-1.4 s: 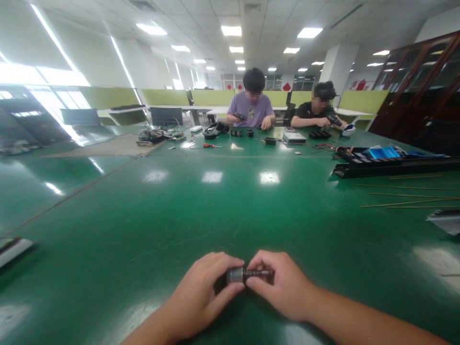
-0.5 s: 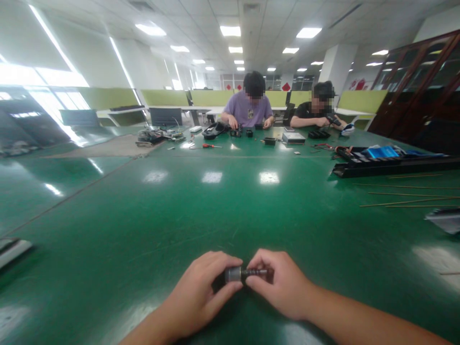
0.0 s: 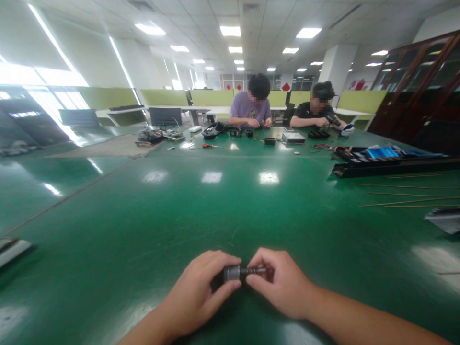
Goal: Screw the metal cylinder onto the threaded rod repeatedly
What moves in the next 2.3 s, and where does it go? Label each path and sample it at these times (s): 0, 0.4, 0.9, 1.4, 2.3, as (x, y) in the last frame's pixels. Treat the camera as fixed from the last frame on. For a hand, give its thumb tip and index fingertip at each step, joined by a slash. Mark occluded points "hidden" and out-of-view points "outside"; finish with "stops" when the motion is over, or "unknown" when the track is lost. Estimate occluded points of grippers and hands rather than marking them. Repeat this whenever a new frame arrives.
metal cylinder with ridged rod: (239, 273) (239, 272) (236, 270) (233, 269) (228, 267)
left hand: (235, 283)/(241, 267) (234, 283)/(240, 267) (231, 280)/(237, 264) (228, 279)/(234, 263) (223, 276)/(229, 260)

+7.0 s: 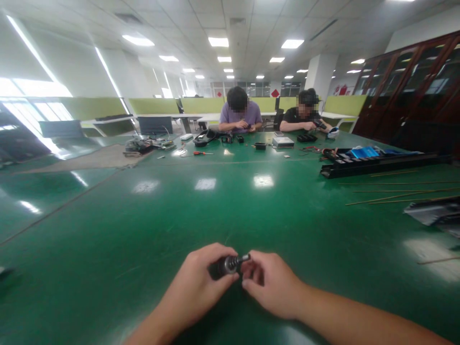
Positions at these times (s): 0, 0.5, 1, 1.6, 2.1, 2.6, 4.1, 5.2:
metal cylinder with ridged rod: (231, 265) (233, 277) (237, 281) (236, 282) (236, 281) (235, 280) stops
left hand: (235, 274)/(239, 264) (228, 286)/(234, 270) (233, 288)/(237, 278) (235, 288)/(237, 279) (233, 287)/(236, 279) (231, 287)/(234, 278) (230, 284)/(233, 274) (229, 285)/(232, 274)

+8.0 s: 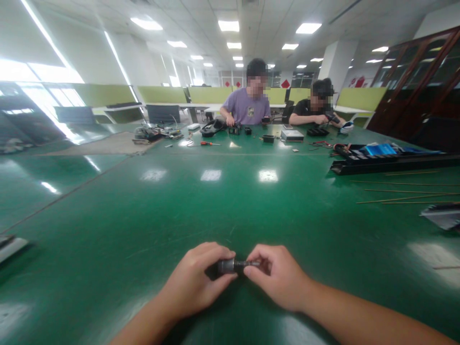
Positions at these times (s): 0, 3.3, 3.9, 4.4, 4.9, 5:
metal cylinder with ridged rod: hidden hidden hidden hidden (128, 239) (181, 226)
right hand: (246, 271)/(248, 273) (239, 287)/(240, 305) (240, 292)/(241, 310) (239, 295)/(239, 311) (244, 278)/(243, 279) (249, 265)/(247, 258)

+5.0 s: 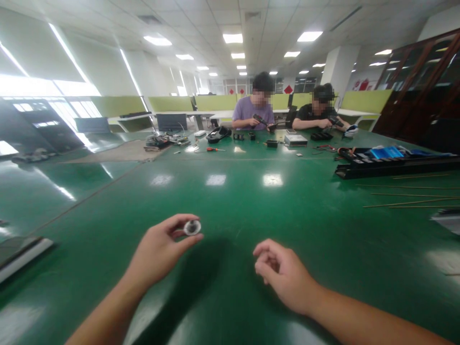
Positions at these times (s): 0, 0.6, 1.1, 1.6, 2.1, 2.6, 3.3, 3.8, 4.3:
metal cylinder with ridged rod: (192, 227) (248, 259) (249, 262) (248, 263) (248, 263) (248, 262) (246, 262) stops
left hand: (203, 234)/(196, 224) (243, 265)/(249, 249) (246, 271)/(251, 256) (246, 271)/(250, 255) (245, 270)/(249, 255) (245, 270)/(248, 255) (244, 270)/(248, 254) stops
right hand: (256, 266)/(253, 259) (262, 271)/(256, 249) (258, 272)/(251, 263) (255, 268)/(250, 266) (255, 269)/(250, 268) stops

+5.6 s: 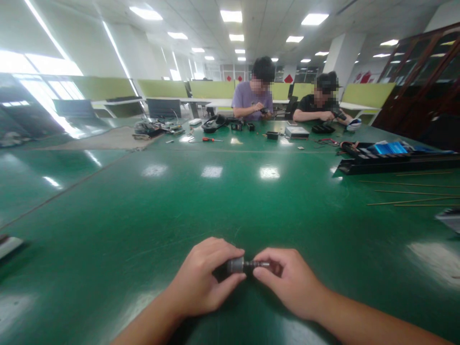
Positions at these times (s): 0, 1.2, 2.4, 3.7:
metal cylinder with ridged rod: (244, 265) (242, 263) (240, 261) (234, 257)
left hand: (241, 274)/(246, 257) (238, 272)/(243, 255) (236, 270)/(242, 254) (229, 264)/(236, 249)
right hand: (256, 271)/(253, 274) (257, 270)/(253, 269) (258, 268)/(253, 268) (258, 265)/(256, 264)

